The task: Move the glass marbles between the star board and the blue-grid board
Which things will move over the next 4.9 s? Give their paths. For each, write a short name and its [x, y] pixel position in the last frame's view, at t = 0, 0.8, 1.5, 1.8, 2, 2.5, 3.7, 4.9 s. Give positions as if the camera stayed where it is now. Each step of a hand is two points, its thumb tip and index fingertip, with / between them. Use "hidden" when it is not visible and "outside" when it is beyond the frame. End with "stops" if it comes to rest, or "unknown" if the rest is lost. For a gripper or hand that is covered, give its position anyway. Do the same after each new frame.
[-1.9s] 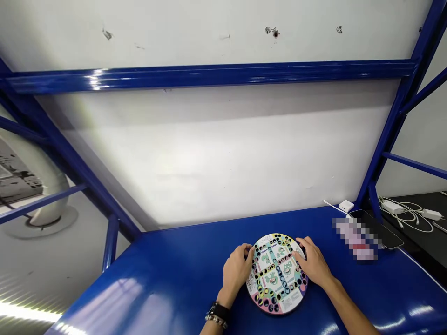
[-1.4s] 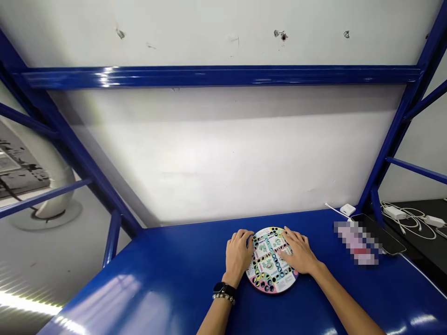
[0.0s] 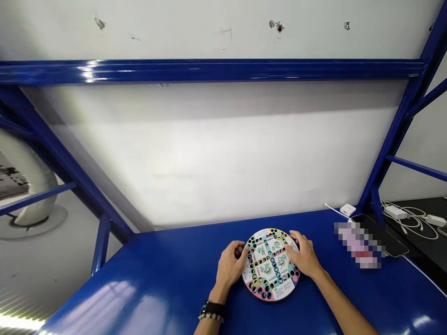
round blue-grid board lid with printed top: [271, 264] [202, 260] [217, 257] stops
left hand: [246, 245]/[246, 249] [170, 270]/[172, 260] [247, 253]/[248, 256] [245, 255]/[247, 261] [246, 255]/[248, 259] [240, 259]/[243, 256] [244, 258]/[248, 262] [288, 260]/[291, 257]
right hand: [287, 245]/[288, 233] [312, 224]/[303, 229] [293, 249]/[287, 252] [298, 252]/[288, 253] [299, 251]/[292, 256] [297, 250]/[293, 254] [291, 243]/[300, 260] [288, 245]/[292, 264]

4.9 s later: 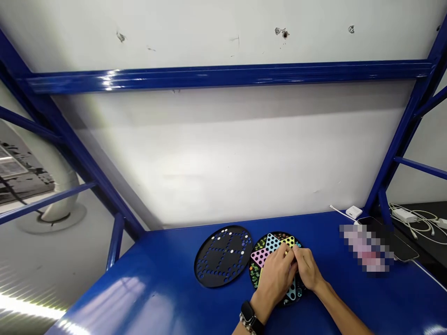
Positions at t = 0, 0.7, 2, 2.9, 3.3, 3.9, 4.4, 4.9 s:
light blue glass marble: hidden hidden [278, 247] [237, 250] stops
left hand: [293, 260]/[296, 257] [232, 252]/[235, 248] [274, 250]/[274, 249] [230, 250]/[235, 246] [281, 259]/[288, 253] [276, 259]/[280, 258] [272, 257]/[276, 258] [270, 259]/[273, 262]
right hand: [293, 245]/[297, 265] [297, 243]/[294, 256] [299, 243]/[291, 241] [302, 242]/[294, 239] [302, 243]/[298, 244] [301, 251]/[299, 254] [297, 245]/[293, 250] [300, 248]/[293, 250]

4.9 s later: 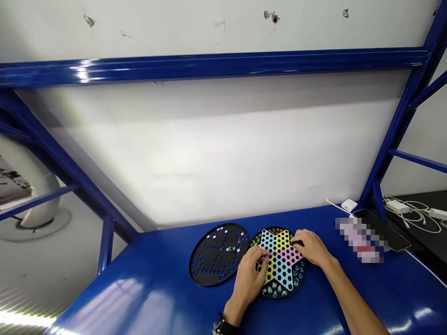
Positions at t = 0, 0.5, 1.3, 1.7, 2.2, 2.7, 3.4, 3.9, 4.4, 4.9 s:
light blue glass marble: hidden [290, 238] [232, 252] [232, 251] [233, 249] hidden hidden hidden hidden hidden
light blue glass marble: hidden hidden hidden hidden [276, 253] [235, 251] [235, 251] [238, 252] hidden hidden
left hand: [266, 256]/[270, 259] [268, 257]/[271, 254] [230, 254]/[231, 252] [233, 257]/[234, 254] [270, 263]/[272, 253] [235, 254]/[235, 251] [232, 257]/[229, 251] [238, 254]/[236, 252] [245, 255]/[244, 257] [245, 255]/[245, 258]
right hand: [296, 243]/[289, 245] [290, 238]/[288, 240] [278, 247]/[281, 253] [279, 247]/[282, 254] [275, 253]/[279, 253] [279, 248]/[280, 244] [298, 238]/[293, 237] [295, 240]/[288, 233] [294, 239]/[293, 244] [293, 238]/[293, 243]

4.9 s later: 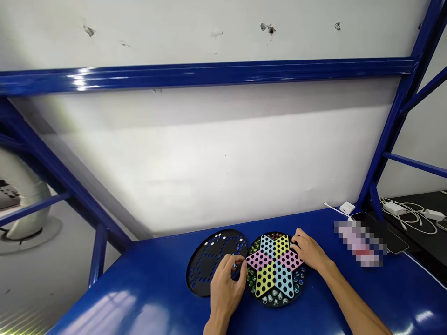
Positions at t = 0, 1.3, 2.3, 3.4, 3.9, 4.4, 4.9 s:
dark blue glass marble: hidden hidden hidden hidden hidden [253, 264] [214, 263]
left hand: [244, 261]/[245, 264] [224, 260]/[223, 262] [223, 257]/[222, 258] [226, 258]/[231, 260] [226, 258]/[232, 261] [258, 271]/[262, 264] [213, 262]/[214, 263]
right hand: [292, 242]/[293, 247] [269, 255]/[266, 248] [296, 243]/[290, 243] [307, 281]/[295, 278] [298, 277]/[300, 277] [246, 275]/[254, 264] [268, 241]/[269, 243]

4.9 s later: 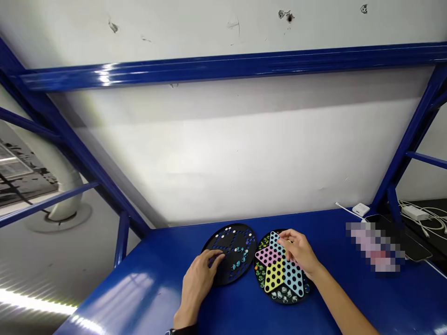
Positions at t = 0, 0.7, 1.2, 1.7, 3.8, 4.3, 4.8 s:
left hand: [223, 254]/[224, 255] [227, 257]/[224, 255] [226, 254]/[224, 256] [227, 255]/[226, 257] [281, 252]/[288, 256] [278, 266]/[281, 269] [282, 253]/[285, 256]
right hand: [278, 238]/[279, 240] [308, 252]/[311, 255] unknown

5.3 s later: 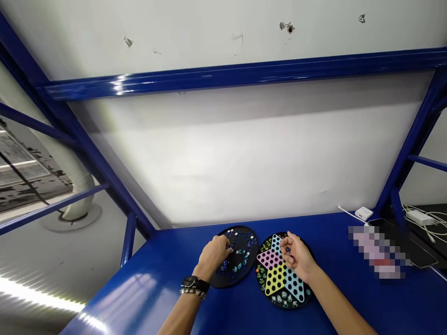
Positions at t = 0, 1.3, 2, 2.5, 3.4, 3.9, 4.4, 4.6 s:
handful of clear white glass marbles: [284, 299] [284, 299] [284, 299] [284, 299] [288, 300] [282, 291] [277, 284] [275, 281]
right hand: [285, 231]/[283, 246] [292, 228]/[286, 240] [290, 228]/[276, 234] [294, 224]/[285, 231] [299, 223]/[297, 228] [298, 224]/[296, 231] [296, 225]/[294, 233] [296, 225]/[294, 234]

